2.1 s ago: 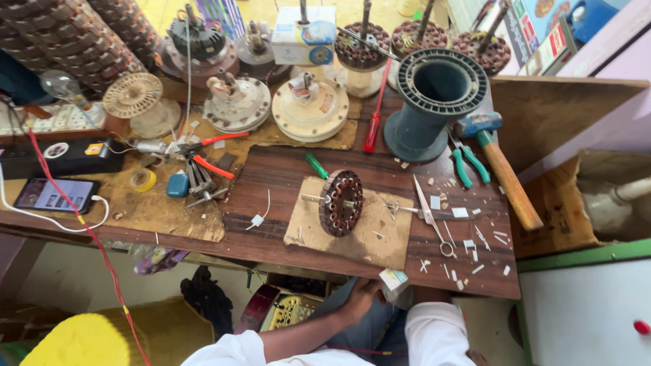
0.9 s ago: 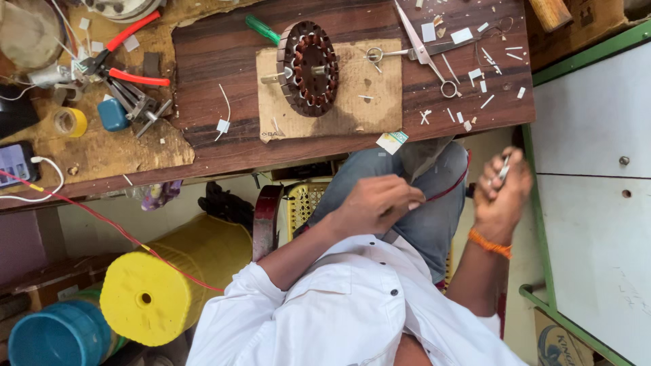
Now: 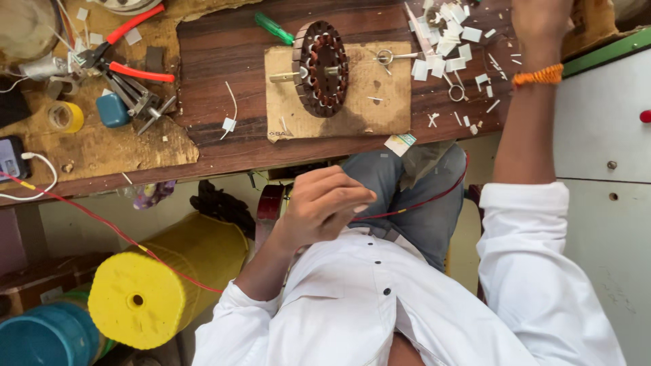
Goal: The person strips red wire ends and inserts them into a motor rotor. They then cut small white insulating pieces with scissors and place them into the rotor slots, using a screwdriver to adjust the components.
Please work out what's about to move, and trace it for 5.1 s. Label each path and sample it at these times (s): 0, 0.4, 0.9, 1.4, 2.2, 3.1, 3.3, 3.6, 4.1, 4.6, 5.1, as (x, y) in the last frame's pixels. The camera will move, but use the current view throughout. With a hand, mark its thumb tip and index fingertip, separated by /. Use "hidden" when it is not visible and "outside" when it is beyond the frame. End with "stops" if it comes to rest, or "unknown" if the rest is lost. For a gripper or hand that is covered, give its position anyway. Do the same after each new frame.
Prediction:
copper-wound motor rotor: (320, 69) (320, 69) (320, 69) (320, 69) (320, 69) (313, 67) (318, 71) (313, 61) (317, 50) (325, 63) (315, 83)
stained cardboard mat: (339, 91) (339, 91) (339, 91) (339, 91) (339, 91) (333, 108) (336, 112) (337, 114) (339, 118) (329, 111) (329, 111)
small white insulating piece: hidden hidden (463, 78) (403, 160) (366, 173) (318, 80) (312, 56) (313, 52) (318, 41) (375, 66) (360, 112)
left hand: (360, 202)/(367, 196) (367, 205)/(371, 198) (374, 202)/(374, 193) (394, 191)/(404, 167) (365, 175)/(358, 175) (332, 97)/(307, 72) (324, 83)/(302, 51) (328, 79)/(307, 45) (335, 67)/(312, 34) (337, 83)/(302, 44) (346, 109)/(340, 96)

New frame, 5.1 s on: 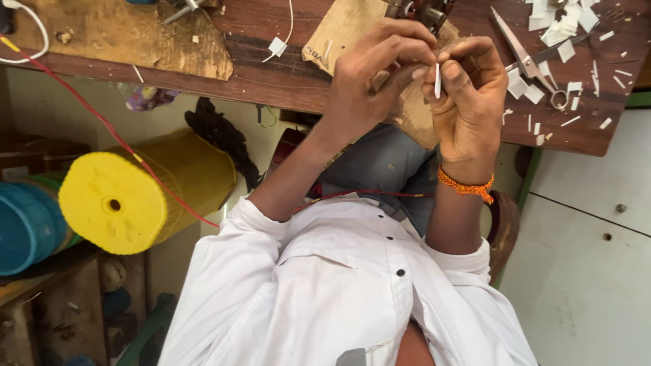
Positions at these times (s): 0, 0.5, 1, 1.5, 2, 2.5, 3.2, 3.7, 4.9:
steel scissors: (527, 63) (527, 63) (527, 63) (527, 63) (523, 64) (536, 51) (429, 152) (446, 138) (459, 167)
small white insulating piece: (437, 79) (435, 110) (406, 66) (401, 93) (413, 95) (418, 96) (448, 78) (473, 85) (468, 132)
left hand: (426, 71)/(430, 53) (415, 100)/(433, 90) (398, 70)/(406, 62) (399, 100)/(401, 85) (398, 95)/(410, 75) (404, 100)/(415, 86) (437, 73)/(449, 79) (461, 84)/(462, 89) (467, 127)/(469, 122)
right hand: (451, 61)/(459, 53) (437, 82)/(467, 50) (512, 107)/(519, 108) (598, 130)/(600, 124) (551, 95)/(564, 75) (598, 63)/(590, 24) (430, 165)/(468, 116) (411, 183)/(459, 132) (416, 227)/(414, 176)

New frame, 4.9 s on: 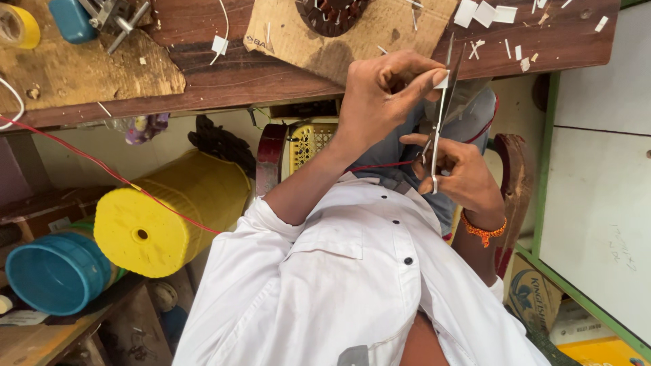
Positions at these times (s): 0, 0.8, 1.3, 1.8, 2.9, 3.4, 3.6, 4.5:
copper-wound motor rotor: (332, 10) (332, 10) (332, 10) (332, 10) (332, 10) outside outside outside
steel scissors: (440, 120) (455, 98) outside outside stops
small white insulating piece: (441, 79) (439, 45) (362, 57) (385, 83) (393, 72) outside outside outside
left hand: (438, 74)/(440, 68) (437, 36)/(440, 38) (355, 60)/(361, 52) (381, 84)/(385, 80) (380, 78)/(385, 76) outside outside outside
right hand: (415, 194)/(406, 141) (425, 151)/(421, 129) (456, 22)/(463, 3) (391, 77)/(391, 64) (398, 68)/(408, 70) outside outside outside

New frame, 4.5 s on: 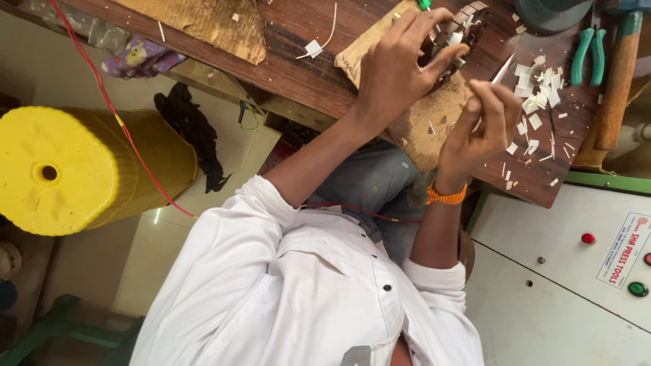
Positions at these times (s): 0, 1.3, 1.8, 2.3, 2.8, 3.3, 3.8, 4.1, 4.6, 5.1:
copper-wound motor rotor: (453, 43) (415, 81) (426, 75) (456, 59) (445, 71) (445, 71) (444, 55) (437, 55) (432, 56) (432, 47)
small white insulating piece: hidden (493, 149) (470, 184) (464, 176) (431, 188) (439, 173) (462, 105) (450, 82) (436, 64) (440, 35)
left hand: (462, 49)/(448, 14) (397, 44)/(385, 48) (395, 65)/(390, 37) (418, 62)/(418, 18) (418, 208)/(430, 190) (434, 175)/(422, 171) (423, 55)/(415, 27) (417, 63)/(414, 16) (416, 65)/(428, 14) (419, 62)/(434, 10)
right hand: (476, 92)/(474, 80) (500, 164)/(501, 157) (467, 190)/(477, 190) (467, 173)/(477, 170) (429, 190)/(432, 191) (424, 175)/(432, 172) (464, 107)/(462, 113) (452, 85)/(454, 89) (441, 65)/(443, 67) (442, 40)/(448, 47)

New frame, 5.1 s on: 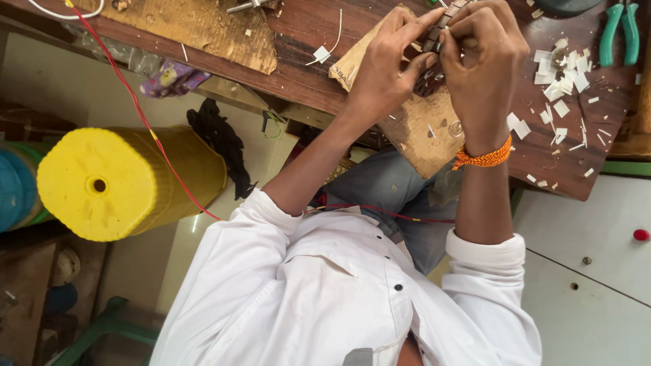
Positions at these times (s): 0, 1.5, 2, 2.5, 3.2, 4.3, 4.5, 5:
copper-wound motor rotor: (439, 41) (425, 81) (417, 78) (407, 60) (409, 57) (420, 45) stops
small white insulating piece: (522, 129) (522, 129) (521, 132) (525, 127) (516, 116) (509, 189) (457, 196) (428, 169)
left hand: (429, 57)/(441, 5) (419, 53)/(380, 76) (421, 62)/(401, 40) (405, 31)/(386, 30) (406, 40)/(388, 22) (431, 202)/(437, 184) (432, 215)/(459, 194) (425, 187)/(409, 174)
right hand: (449, 33)/(455, 39) (537, 134)/(538, 130) (518, 132)/(527, 126) (500, 128)/(518, 118) (519, 131)/(519, 119) (491, 193)/(503, 191) (453, 198)/(456, 192) (422, 176)/(427, 172)

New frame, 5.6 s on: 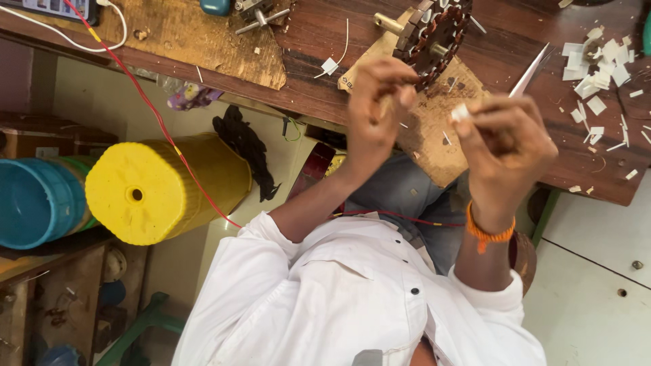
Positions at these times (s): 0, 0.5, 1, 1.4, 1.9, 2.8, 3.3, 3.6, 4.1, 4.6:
copper-wound motor rotor: (433, 43) (426, 30) (419, 61) (425, 53) (422, 55) (428, 41) (432, 38) stops
small white insulating piece: (460, 113) (421, 33) hidden hidden hidden hidden hidden hidden hidden hidden
small white insulating piece: hidden hidden hidden hidden hidden hidden (559, 140) (523, 155) (460, 182) (446, 167)
left hand: (413, 96)/(416, 76) (417, 65)/(414, 12) (415, 46)/(395, 44) (399, 41)/(397, 29) (393, 50)/(396, 31) (406, 34)/(395, 14) (440, 149)/(453, 139) (467, 202)/(488, 184) (460, 197)/(450, 183) (446, 170)/(436, 165)
right hand: (462, 118)/(469, 121) (427, 35)/(431, 35) (509, 112)/(517, 100) (648, 118)/(645, 112) unknown

